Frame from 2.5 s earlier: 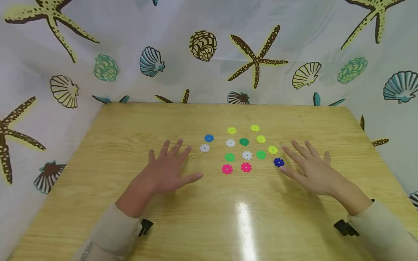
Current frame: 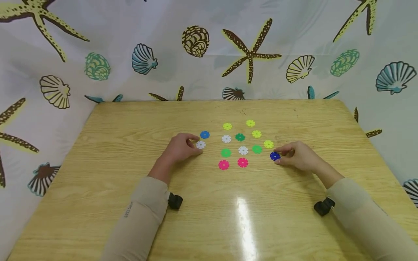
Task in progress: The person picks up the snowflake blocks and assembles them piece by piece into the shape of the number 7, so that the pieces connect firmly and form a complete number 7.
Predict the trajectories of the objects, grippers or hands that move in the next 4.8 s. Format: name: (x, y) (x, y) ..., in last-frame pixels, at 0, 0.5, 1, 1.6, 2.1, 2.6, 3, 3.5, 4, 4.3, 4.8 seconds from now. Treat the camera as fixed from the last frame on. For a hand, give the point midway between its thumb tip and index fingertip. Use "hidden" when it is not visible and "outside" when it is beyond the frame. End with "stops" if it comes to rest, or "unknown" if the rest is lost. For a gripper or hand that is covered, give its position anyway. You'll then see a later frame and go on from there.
white snowflake block: (201, 145) (201, 146) (201, 147) (201, 148) (199, 141) (199, 137) (209, 142) (209, 143) (211, 144) (212, 144) (218, 146)
dark blue snowflake block: (275, 156) (275, 156) (274, 158) (275, 155) (274, 143) (270, 141) (262, 144) (250, 144) (237, 144) (231, 144) (228, 145)
left hand: (191, 144) (192, 145) (192, 146) (191, 147) (190, 138) (190, 133) (198, 139) (198, 139) (200, 140) (200, 140) (206, 142)
right hand: (258, 154) (258, 154) (256, 154) (257, 151) (257, 140) (254, 138) (247, 142) (236, 141) (225, 141) (219, 141) (217, 143)

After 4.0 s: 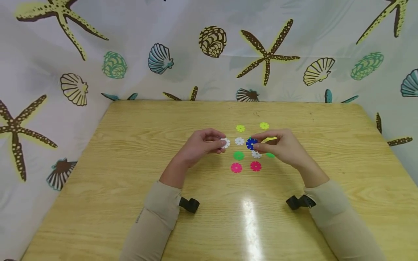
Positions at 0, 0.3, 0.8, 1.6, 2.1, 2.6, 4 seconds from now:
white snowflake block: (225, 144) (226, 144) (232, 146) (233, 147) (229, 145) (221, 141) (205, 135)
dark blue snowflake block: (252, 144) (246, 144) (243, 145) (241, 145) (239, 142) (232, 139) (214, 134)
left hand: (212, 140) (213, 140) (219, 142) (221, 141) (226, 141) (217, 140) (200, 135)
right hand: (238, 142) (233, 141) (231, 142) (230, 145) (227, 143) (226, 142) (206, 133)

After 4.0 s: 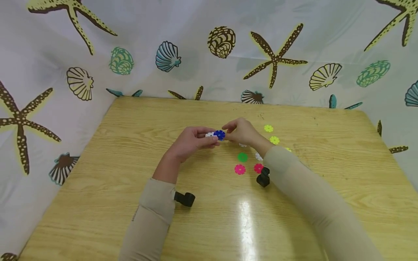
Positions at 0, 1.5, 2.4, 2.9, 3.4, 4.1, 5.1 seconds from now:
white snowflake block: (210, 136) (213, 138) (214, 138) (218, 138) (219, 137) hidden hidden
dark blue snowflake block: (219, 135) (222, 136) (223, 137) (227, 138) (228, 137) (230, 138) (233, 141)
light blue snowflake block: hidden (226, 133) (235, 138) (238, 139) (240, 137) (240, 140) (242, 143)
left hand: (205, 135) (207, 136) (210, 137) (213, 137) (215, 137) (218, 136) (221, 139)
right hand: (210, 133) (214, 132) (222, 136) (227, 136) (229, 135) (229, 136) (229, 138)

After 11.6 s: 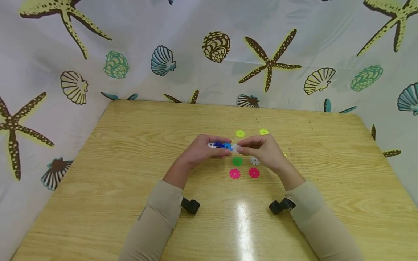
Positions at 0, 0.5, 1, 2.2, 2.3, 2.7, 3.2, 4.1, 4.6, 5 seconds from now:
white snowflake block: (236, 148) (236, 147) (236, 146) (236, 144) (236, 145) (237, 146) (229, 141) stops
left hand: (217, 145) (218, 144) (220, 143) (220, 144) (219, 144) (220, 144) (212, 139) (206, 130) stops
right hand: (225, 145) (223, 146) (224, 145) (223, 145) (223, 145) (226, 146) (225, 150) (225, 158) (226, 155) (227, 153)

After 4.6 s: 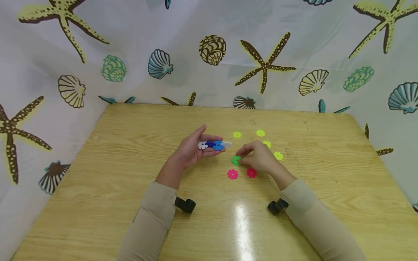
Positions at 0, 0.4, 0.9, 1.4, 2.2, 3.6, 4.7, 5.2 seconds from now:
white snowflake block: (202, 146) (203, 146) (204, 147) (204, 145) (205, 145) (207, 146) (209, 168) (210, 170)
dark blue snowflake block: (210, 144) (211, 145) (211, 146) (211, 145) (213, 145) (213, 146) (216, 163) (217, 164)
light blue snowflake block: (219, 146) (219, 146) (219, 147) (220, 147) (221, 146) (222, 146) (223, 160) (223, 160)
white snowflake block: (227, 144) (228, 145) (228, 146) (229, 147) (230, 146) (230, 147) (230, 155) (229, 152)
light green snowflake block: (236, 160) (238, 159) (239, 154) (240, 148) (240, 148) (237, 148) (237, 151) (234, 149)
left hand: (203, 133) (203, 133) (206, 135) (210, 143) (211, 143) (213, 143) (220, 142) (223, 144)
right hand: (223, 156) (225, 155) (225, 150) (228, 144) (229, 142) (225, 143) stops

